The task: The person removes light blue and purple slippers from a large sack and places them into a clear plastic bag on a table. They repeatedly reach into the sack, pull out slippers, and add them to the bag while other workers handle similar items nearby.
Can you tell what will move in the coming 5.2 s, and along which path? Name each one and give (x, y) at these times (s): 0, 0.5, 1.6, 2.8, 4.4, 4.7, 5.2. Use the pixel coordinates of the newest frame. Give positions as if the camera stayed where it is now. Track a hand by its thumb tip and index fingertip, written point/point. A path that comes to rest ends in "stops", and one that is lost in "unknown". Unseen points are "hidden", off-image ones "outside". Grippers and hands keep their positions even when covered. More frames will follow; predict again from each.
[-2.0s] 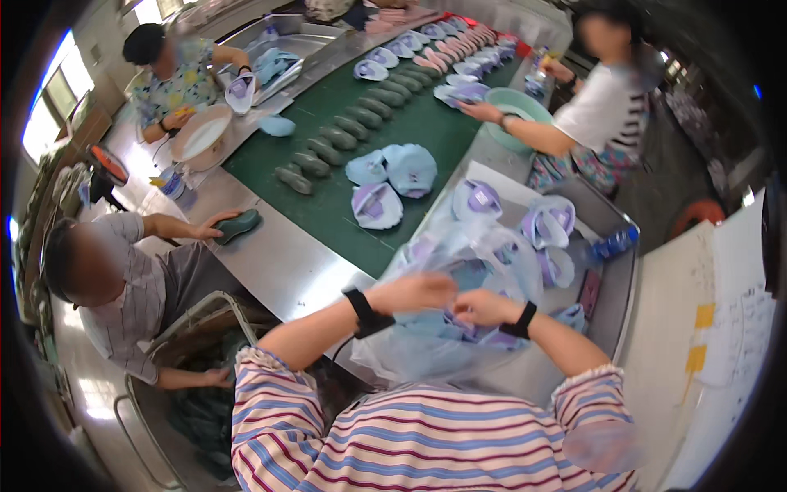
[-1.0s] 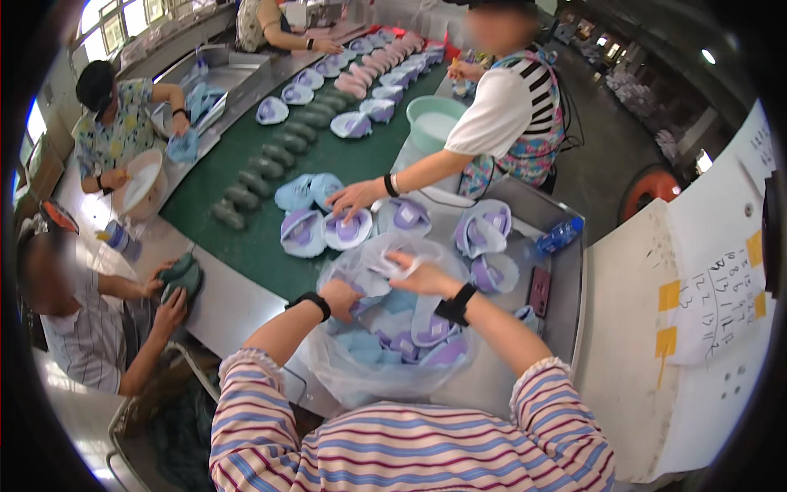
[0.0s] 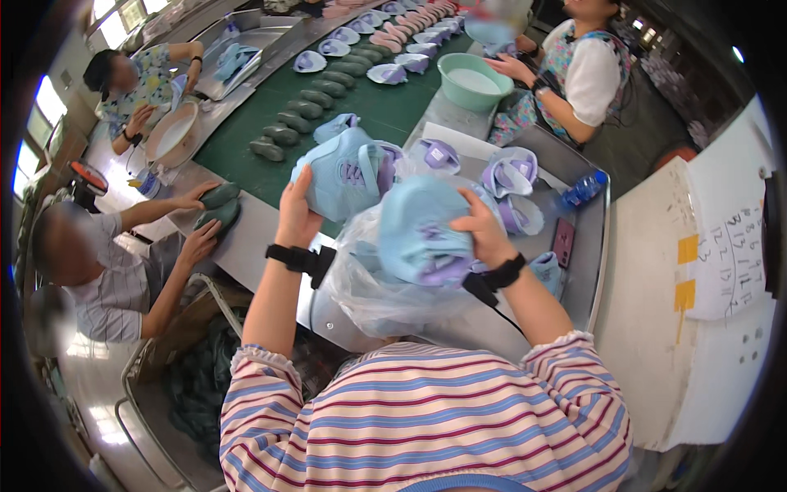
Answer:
clear plastic bag: (391, 280) (391, 280) (398, 230) (427, 241) (413, 226) (413, 226) (430, 224)
light blue and purple shoe upper: (338, 175) (352, 196) (243, 102) (243, 102) hidden hidden hidden
light blue and purple shoe upper: (425, 231) (421, 195) (405, 143) stops
light blue and purple shoe upper: hidden hidden hidden (446, 223) (352, 169) stops
light blue and purple shoe upper: hidden hidden hidden hidden (425, 184) (293, 120) (263, 101)
left hand: (309, 165)/(325, 161) (348, 159)/(355, 157) (356, 183)/(367, 181) (423, 176)/(429, 172) (383, 192)/(389, 186) (285, 134)/(278, 130) (419, 254)/(427, 229)
right hand: (453, 222)/(450, 191) (446, 165)/(437, 158) (412, 246)/(403, 244) (453, 210)/(455, 202) (444, 175)/(433, 177) (434, 247)/(429, 244) (476, 182)/(480, 176)

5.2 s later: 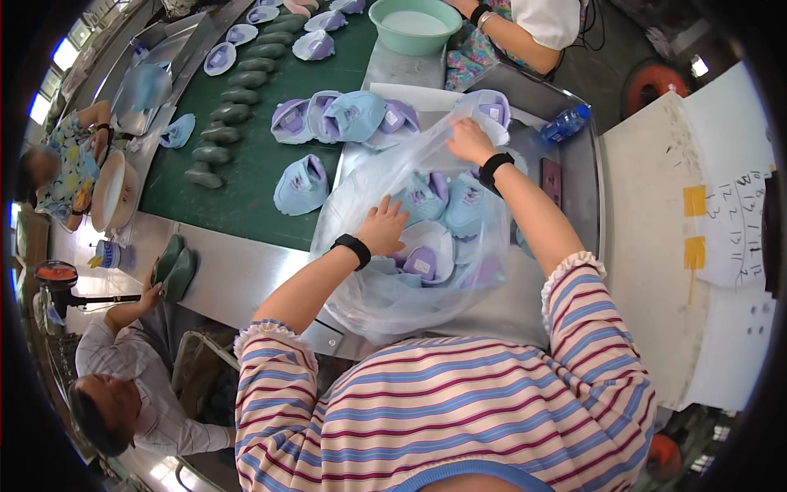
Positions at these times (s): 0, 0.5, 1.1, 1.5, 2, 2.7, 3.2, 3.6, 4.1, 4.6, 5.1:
clear plastic bag: (412, 228) (405, 271) (405, 271) (405, 271) (405, 271) (405, 271) (405, 271) (415, 284) (395, 293) stops
light blue and purple shoe upper: (421, 197) (413, 204) (361, 219) (370, 241) (397, 238) (174, 178) stops
light blue and purple shoe upper: (467, 205) (457, 209) (449, 213) (448, 208) (410, 230) (221, 176) (147, 156) stops
light blue and purple shoe upper: (424, 252) (424, 252) (424, 252) (424, 252) (424, 252) (424, 252) (415, 247) (392, 239) (328, 240) (324, 229) (347, 250)
light blue and purple shoe upper: hidden hidden hidden hidden hidden hidden hidden (440, 261) (425, 237) (403, 212) (360, 232)
left hand: (403, 240)/(404, 210) (401, 216)/(381, 195) (343, 214)/(341, 191) (349, 239)/(356, 229) (375, 233)/(367, 222) (291, 188)/(294, 174) (427, 288)/(414, 251) (364, 242)/(374, 224) (308, 261)/(304, 233) (316, 253)/(308, 230) (321, 236)/(330, 223)
right hand: (446, 143)/(449, 133) (428, 205)/(432, 185) (464, 226)/(447, 190) (460, 206)/(458, 188) (434, 228)/(430, 199) (439, 242)/(435, 223) (441, 235)/(450, 219) (469, 242)/(471, 224) (457, 240)/(437, 218) (439, 204)/(414, 197) (390, 209)/(374, 207)

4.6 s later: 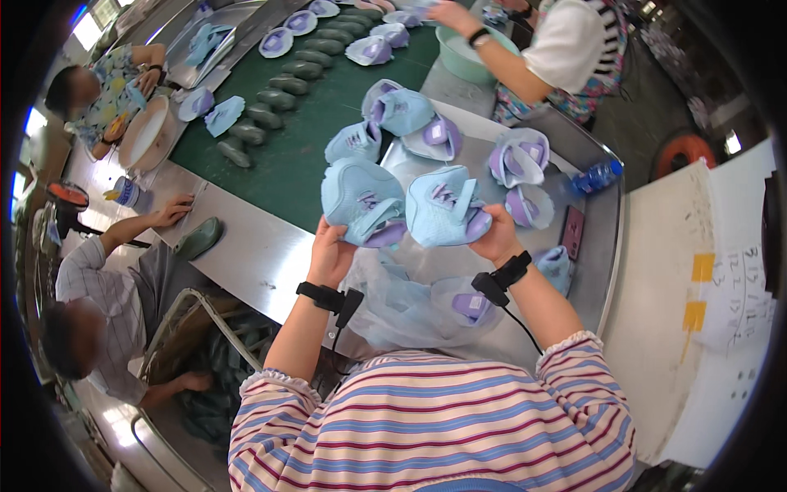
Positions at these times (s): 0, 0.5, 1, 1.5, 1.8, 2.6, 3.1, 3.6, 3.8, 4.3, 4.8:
clear plastic bag: (412, 301) (412, 301) (412, 301) (412, 301) (406, 302) (396, 289) (396, 289) (389, 294) (394, 284) (382, 301) (382, 301)
light blue and purple shoe upper: (364, 202) (380, 231) (194, 114) (181, 148) stops
light blue and purple shoe upper: (445, 207) (396, 218) (204, 110) (206, 136) stops
light blue and purple shoe upper: (467, 304) (467, 304) (467, 304) (467, 304) (469, 335) (456, 270) (448, 180) (345, 120) stops
light blue and purple shoe upper: hidden hidden hidden hidden hidden hidden hidden hidden hidden (416, 321) (489, 218)
stack of light blue shoe uppers: hidden hidden hidden hidden hidden hidden hidden hidden hidden (378, 306) (332, 288)
left hand: (347, 227)/(345, 203) (359, 209)/(369, 202) (209, 132)/(207, 132) (377, 325)/(382, 306) (330, 364)/(331, 356) (387, 306)/(395, 285) (391, 335)/(396, 315) (379, 362)/(379, 357) (360, 362)/(356, 350) (368, 340)/(365, 309) (287, 281)/(299, 260)
right hand: (481, 207)/(458, 196) (429, 207)/(413, 203) (429, 261)/(420, 252) (429, 322)/(424, 277) (474, 336)/(471, 317) (488, 254)/(473, 238) (471, 186)/(471, 181) (397, 307)/(373, 278) (415, 310)/(389, 268) (434, 318)/(418, 298) (508, 227)/(490, 218)

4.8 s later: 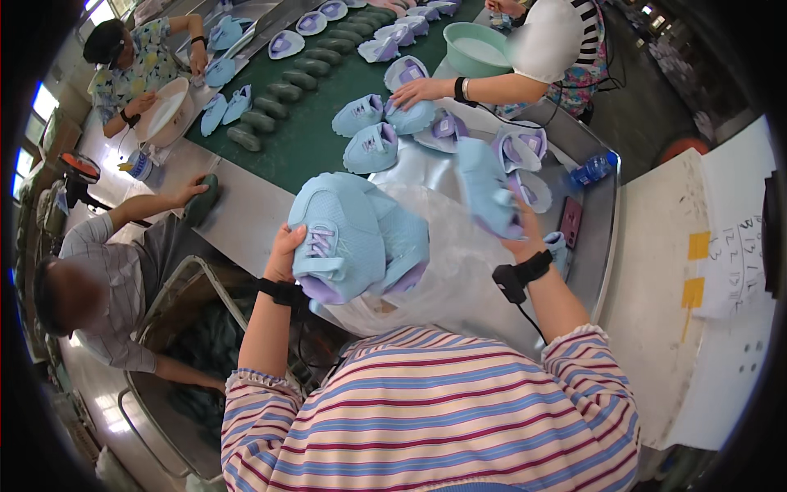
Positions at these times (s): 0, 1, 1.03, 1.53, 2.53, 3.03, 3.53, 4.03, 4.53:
clear plastic bag: (424, 271) (424, 271) (424, 271) (424, 271) (424, 271) (424, 271) (424, 271) (388, 254) (393, 246)
light blue and purple shoe upper: (488, 187) (447, 153) stops
stack of light blue shoe uppers: (344, 237) (374, 163) (376, 163) (398, 187) (294, 131) (214, 102) stops
light blue and purple shoe upper: (400, 246) (369, 134) (370, 131) (387, 133) (370, 125) stops
light blue and purple shoe upper: hidden hidden hidden hidden hidden hidden hidden (384, 270) (384, 244)
left hand: (304, 227)/(315, 213) (343, 163)/(353, 155) (349, 168)/(355, 158) (353, 168)/(377, 167) (262, 138)/(276, 134) (245, 115)/(239, 110) (356, 279)/(349, 228) (327, 227)/(324, 224) (382, 300)/(386, 285)
right hand: (504, 189)/(488, 183) (417, 172)/(419, 150) (423, 173)/(421, 153) (423, 212)/(438, 191) (431, 200)/(429, 195) (429, 236)/(424, 233) (401, 203)/(404, 177) (415, 234)/(403, 221) (388, 237)/(390, 215)

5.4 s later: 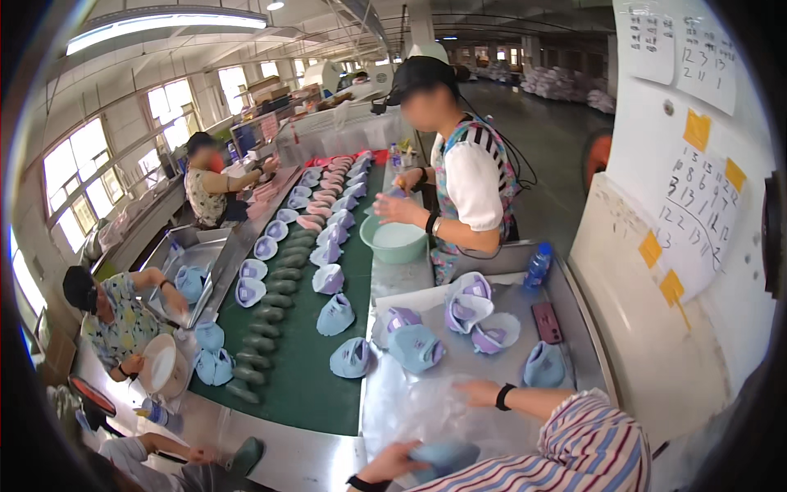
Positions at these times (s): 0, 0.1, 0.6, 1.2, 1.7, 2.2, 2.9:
clear plastic bag: (430, 412) (454, 436) (496, 436) (496, 436) (496, 436) (499, 433) (456, 411)
light blue and purple shoe upper: (443, 458) (376, 390) (384, 373) (390, 416) (375, 349) stops
light blue and purple shoe upper: (380, 405) (376, 399) (388, 392) (400, 429) (332, 378) stops
left hand: (424, 463)/(425, 447) (366, 413)/(359, 395) (363, 379)/(355, 369) (368, 412)/(365, 400) (373, 409)/(371, 403) (467, 453)/(456, 433) (436, 429)/(438, 415)
right hand: (463, 404)/(461, 393) (503, 425)/(498, 421) (418, 371)/(409, 348) (408, 406)/(398, 399) (422, 371)/(419, 368) (523, 440)/(513, 415) (475, 478)/(462, 445)

